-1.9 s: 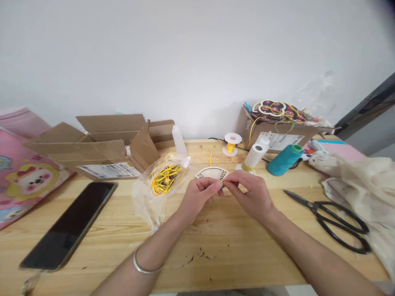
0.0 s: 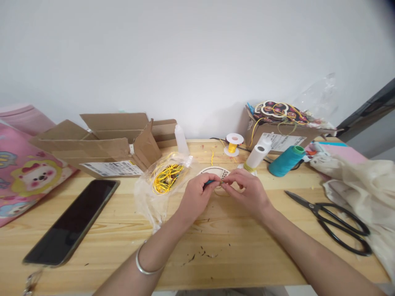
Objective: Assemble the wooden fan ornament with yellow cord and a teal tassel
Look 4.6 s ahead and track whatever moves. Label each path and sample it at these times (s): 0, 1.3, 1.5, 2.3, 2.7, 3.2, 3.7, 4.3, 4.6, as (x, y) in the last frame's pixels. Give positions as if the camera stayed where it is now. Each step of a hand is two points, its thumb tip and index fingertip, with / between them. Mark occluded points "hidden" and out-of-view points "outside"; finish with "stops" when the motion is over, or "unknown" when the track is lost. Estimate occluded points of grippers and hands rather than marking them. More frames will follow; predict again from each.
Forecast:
teal tassel with yellow cord: (212, 183) (211, 183) (213, 187) (227, 191) (228, 191) (212, 183) (214, 194) (212, 187) (214, 186)
left hand: (218, 182)/(223, 182) (220, 181)/(221, 185) (222, 185)/(224, 186) (225, 192)/(228, 192) (225, 193)/(228, 194) (221, 183)/(222, 182) (222, 183)/(222, 188) (223, 187)/(224, 186) (224, 186)/(224, 185)
right hand: (224, 184)/(222, 184) (226, 183)/(223, 188) (227, 185)/(224, 188) (227, 185)/(229, 192) (225, 186)/(224, 192) (226, 181)/(224, 179) (226, 186)/(222, 185) (226, 184)/(226, 187) (224, 182)/(226, 185)

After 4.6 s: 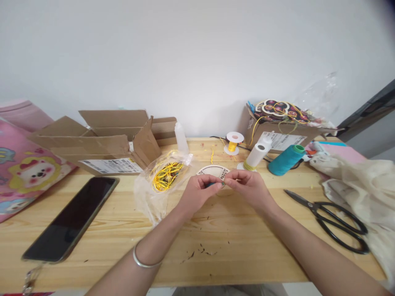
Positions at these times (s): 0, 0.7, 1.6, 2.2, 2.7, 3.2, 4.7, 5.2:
teal tassel with yellow cord: (214, 184) (213, 182) (213, 184) (212, 183) (214, 185) (212, 183) (215, 193) (216, 193)
right hand: (224, 180)/(225, 183) (228, 177)/(224, 179) (229, 183)/(226, 184) (227, 183)/(224, 182) (229, 184)/(227, 186) (230, 183)/(227, 185) (227, 185)/(225, 185) (226, 188)/(225, 187)

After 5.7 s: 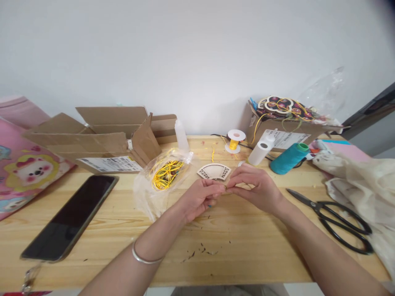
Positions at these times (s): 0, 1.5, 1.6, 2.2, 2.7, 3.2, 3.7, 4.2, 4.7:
teal tassel with yellow cord: (222, 190) (226, 190) (226, 190) (225, 185) (225, 186) (224, 186) (228, 191) (228, 195) (228, 192)
left hand: (227, 188)/(226, 193) (229, 190)/(228, 193) (229, 190)/(227, 193) (228, 187)/(226, 188) (227, 185)/(226, 187) (227, 186)/(225, 189) (229, 192)/(228, 195) stops
right hand: (228, 188)/(227, 189) (232, 190)/(231, 192) (233, 190)/(231, 191) (228, 184)/(229, 185) (231, 184)/(228, 185) (232, 184)/(227, 185) (234, 189)/(230, 191) (235, 196)/(230, 197) (233, 191)/(232, 192)

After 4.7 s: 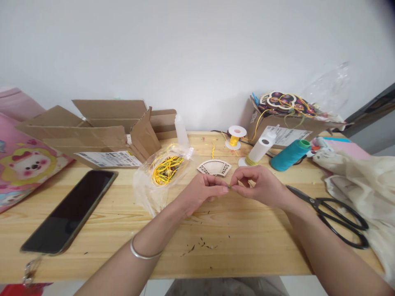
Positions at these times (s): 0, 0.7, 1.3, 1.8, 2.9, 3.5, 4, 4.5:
teal tassel with yellow cord: (228, 187) (217, 183) (215, 180) stops
left hand: (230, 190)/(229, 190) (229, 186)/(227, 187) (227, 182)/(225, 181) stops

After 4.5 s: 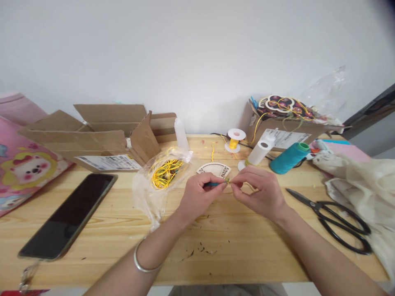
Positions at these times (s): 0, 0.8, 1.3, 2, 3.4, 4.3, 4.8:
teal tassel with yellow cord: (214, 184) (215, 184) (216, 182) (216, 181) (215, 181) (222, 181) (223, 179)
right hand: (234, 184)/(232, 187) (233, 183)/(233, 186) (231, 182)/(231, 185) (232, 182)/(228, 182) (230, 185)/(229, 182) (231, 178)/(228, 177) (234, 175)/(228, 174)

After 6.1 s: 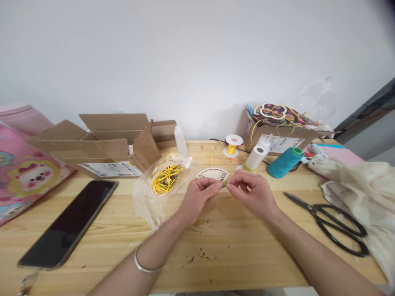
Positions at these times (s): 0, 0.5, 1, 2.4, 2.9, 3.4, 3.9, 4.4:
teal tassel with yellow cord: (220, 184) (220, 184) (219, 184) (214, 185) (211, 186) (220, 184) stops
right hand: (229, 184)/(230, 190) (227, 185)/(229, 189) (227, 185)/(226, 186) (228, 185)/(226, 187) (228, 186)/(226, 188) (225, 188)/(227, 197) (227, 185)/(229, 191) (228, 184)/(225, 187)

